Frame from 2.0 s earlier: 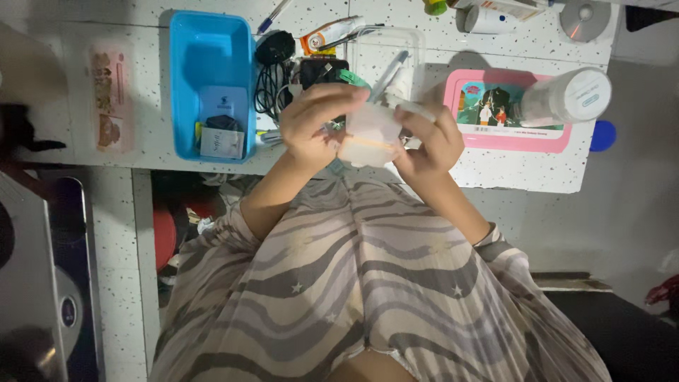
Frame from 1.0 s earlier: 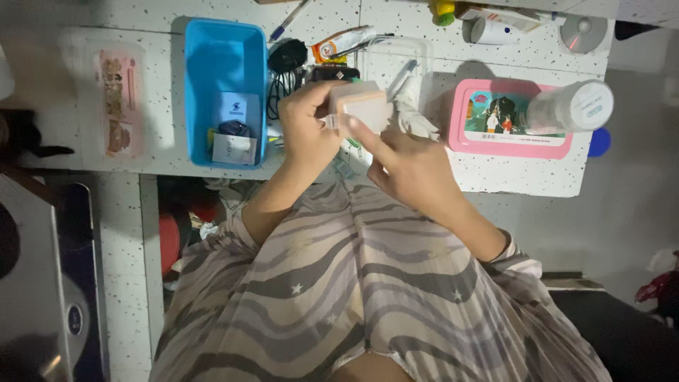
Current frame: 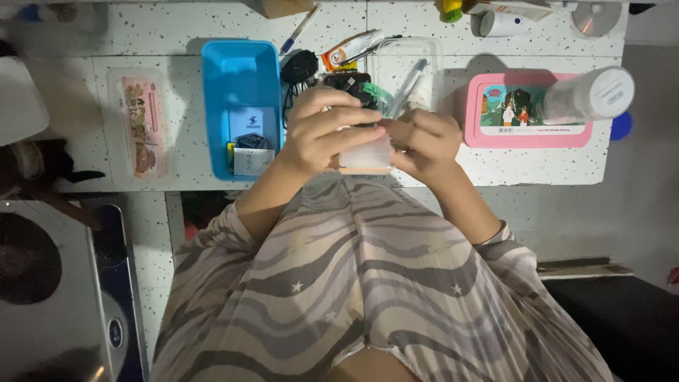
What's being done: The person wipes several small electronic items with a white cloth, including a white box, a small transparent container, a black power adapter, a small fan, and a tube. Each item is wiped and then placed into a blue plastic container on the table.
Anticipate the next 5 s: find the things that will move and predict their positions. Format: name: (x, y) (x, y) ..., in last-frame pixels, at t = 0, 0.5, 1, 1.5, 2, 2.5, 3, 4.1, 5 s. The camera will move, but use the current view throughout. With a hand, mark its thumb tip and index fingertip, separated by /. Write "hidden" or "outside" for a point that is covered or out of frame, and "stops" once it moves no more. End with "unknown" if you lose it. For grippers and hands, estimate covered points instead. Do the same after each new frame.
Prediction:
small translucent plastic case with orange seal: (365, 152) (386, 144) (390, 152) (386, 148) (360, 102) (371, 95) (367, 97) (369, 111) (371, 119)
left hand: (376, 144)/(384, 129) (378, 158)/(395, 155) (381, 155)/(399, 150) (392, 145)/(390, 100) (349, 97)/(358, 83) (357, 87)/(364, 79) (358, 88)/(367, 86) (358, 110)/(373, 86) (363, 127)/(385, 87)
right hand: (380, 145)/(387, 123) (386, 142)/(401, 111) (390, 136)/(400, 116) (395, 132)/(404, 124) (387, 114)/(386, 102) (395, 112)/(399, 87) (382, 123)/(378, 106) (376, 131)/(382, 118) (376, 139)/(390, 100)

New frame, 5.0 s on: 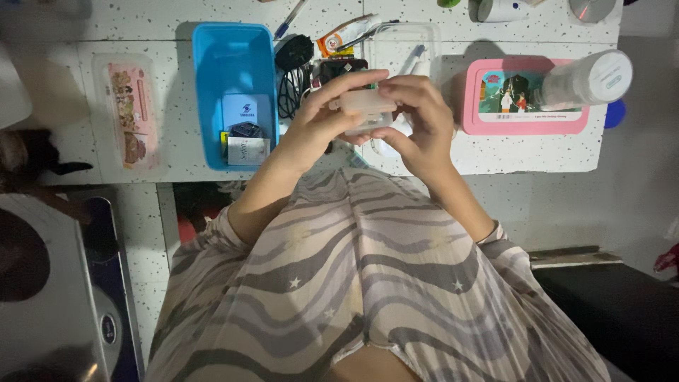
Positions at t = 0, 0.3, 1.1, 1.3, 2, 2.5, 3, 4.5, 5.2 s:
small translucent plastic case with orange seal: (367, 110) (380, 112) (371, 111) (371, 110) (382, 118) (385, 119) (383, 118) (358, 96) (320, 105)
left hand: (358, 119)/(382, 77) (375, 133)/(382, 99) (366, 133)/(347, 62) (372, 135)/(356, 77) (377, 141)/(355, 51) (370, 133)/(370, 66) (390, 144)/(380, 84) (352, 118)/(345, 70) (312, 116)/(316, 84)
right hand: (372, 131)/(386, 90) (385, 128)/(400, 99) (402, 123)/(415, 97) (384, 128)/(408, 99) (389, 129)/(392, 88) (397, 132)/(394, 97) (400, 105)/(397, 115) (363, 118)/(373, 72) (328, 119)/(331, 87)

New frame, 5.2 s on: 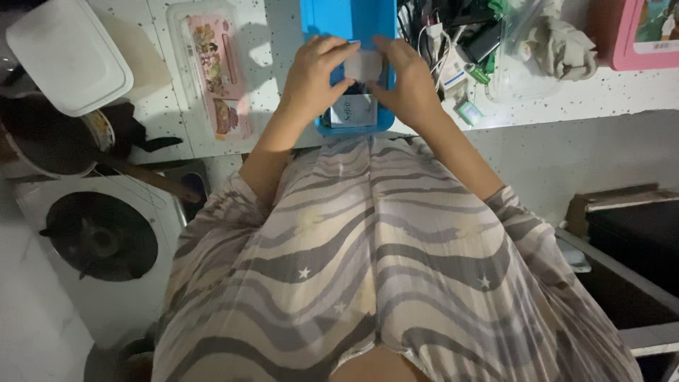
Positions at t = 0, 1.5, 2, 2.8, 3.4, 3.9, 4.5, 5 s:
small translucent plastic case with orange seal: (363, 66) (222, 89) stops
black dual-slot battery charger: (467, 8) (467, 8) (467, 8) (387, 10) (408, 4) (437, 3) hidden hidden
left hand: (353, 79)/(358, 41) (365, 82)/(347, 31) (372, 85)/(343, 32) (370, 97)/(369, 50) (365, 91)/(369, 49) (364, 96)/(365, 49) (339, 55)/(367, 25) (361, 78)/(367, 24)
right hand: (371, 82)/(376, 44) (370, 93)/(406, 48) (374, 88)/(413, 44) (402, 29)/outside (397, 28)/outside (429, 25)/outside (415, 87)/(460, 20) (423, 130)/(466, 31)

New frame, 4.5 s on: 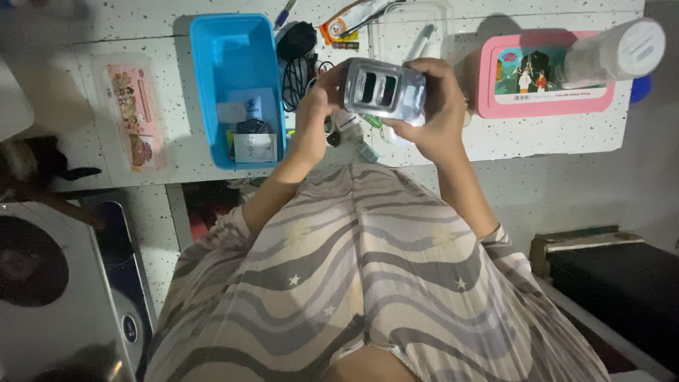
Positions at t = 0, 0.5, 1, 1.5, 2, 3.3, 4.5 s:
black dual-slot battery charger: (385, 91) (367, 111) (364, 106) (336, 105) (323, 135) (292, 108) (291, 143)
white cloth: (453, 89) (453, 89) (453, 89) (447, 83) (321, 98) (352, 78) (322, 110)
left hand: (320, 94)/(342, 72) (338, 110)/(341, 70) (317, 101)/(325, 76) (334, 137)/(334, 87) (350, 140)/(353, 107) (321, 109)/(321, 75) (360, 135)/(345, 103)
right hand: (383, 119)/(414, 68) (390, 148)/(416, 75) (400, 110)/(400, 78) (436, 100)/(447, 93) (346, 119)/(333, 83) (372, 112)/(368, 72) (356, 133)/(359, 96)

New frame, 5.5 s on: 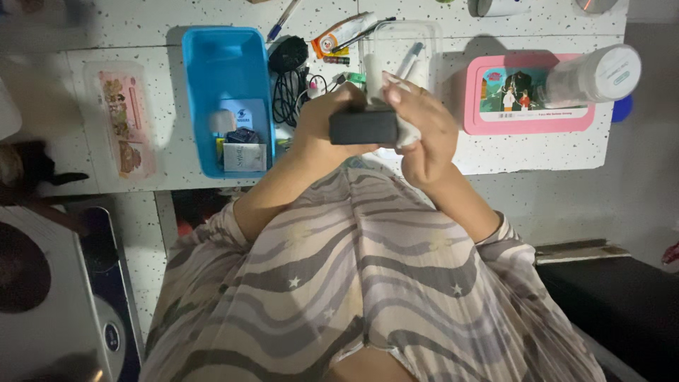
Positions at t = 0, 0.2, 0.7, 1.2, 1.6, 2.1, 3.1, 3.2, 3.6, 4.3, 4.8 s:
black dual-slot battery charger: (363, 126) (380, 131) (399, 103) (388, 108) (367, 122) (359, 119) (390, 104) (371, 120) (368, 120) (390, 105) (367, 122)
white cloth: (402, 120) (405, 106) (445, 76) (428, 78) (399, 75) (400, 80) (374, 119) (423, 75) (414, 71) (372, 138) (411, 85)
left hand: (386, 143)/(367, 113) (387, 148)/(371, 107) (401, 135)/(369, 73) (390, 145)/(373, 69) (370, 151)/(364, 87) (365, 142)/(336, 64) (380, 152)/(368, 83) (379, 151)/(367, 89) (375, 147)/(359, 78) (368, 130)/(365, 82) (377, 150)/(351, 111)
right hand: (411, 134)/(394, 97) (427, 135)/(410, 90) (445, 110)/(459, 74) (441, 108)/(439, 74) (402, 118)/(386, 93) (390, 116)/(392, 96) (372, 149)/(364, 125) (394, 117)/(399, 89) (397, 112)/(394, 89) (360, 169)/(347, 154) (428, 104)/(418, 73)

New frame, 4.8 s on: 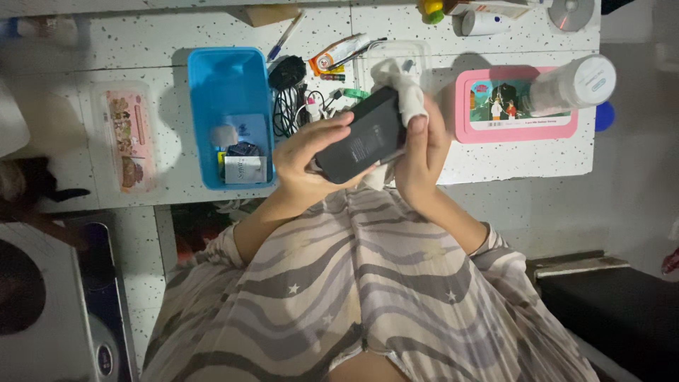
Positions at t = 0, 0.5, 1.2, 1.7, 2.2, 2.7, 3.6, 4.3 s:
black dual-slot battery charger: (362, 136) (370, 127) (330, 109) (334, 121) (345, 118) (335, 112) (362, 123) (349, 119)
white cloth: (403, 101) (418, 125) (364, 146) (365, 172) (366, 176) (368, 137) (376, 181) (420, 140)
left hand: (372, 163)/(346, 126) (367, 181)/(314, 91) (306, 127)/(322, 46) (332, 152)/(330, 66) (341, 152)/(343, 73) (311, 111)/(331, 53) (369, 165)/(360, 79) (300, 88)/(364, 60)
right hand: (419, 119)/(409, 90) (403, 142)/(421, 107) (371, 157)/(371, 135) (368, 169)/(356, 150) (373, 171)/(362, 160) (379, 144)/(366, 126) (377, 161)/(371, 154) (435, 118)/(435, 105)

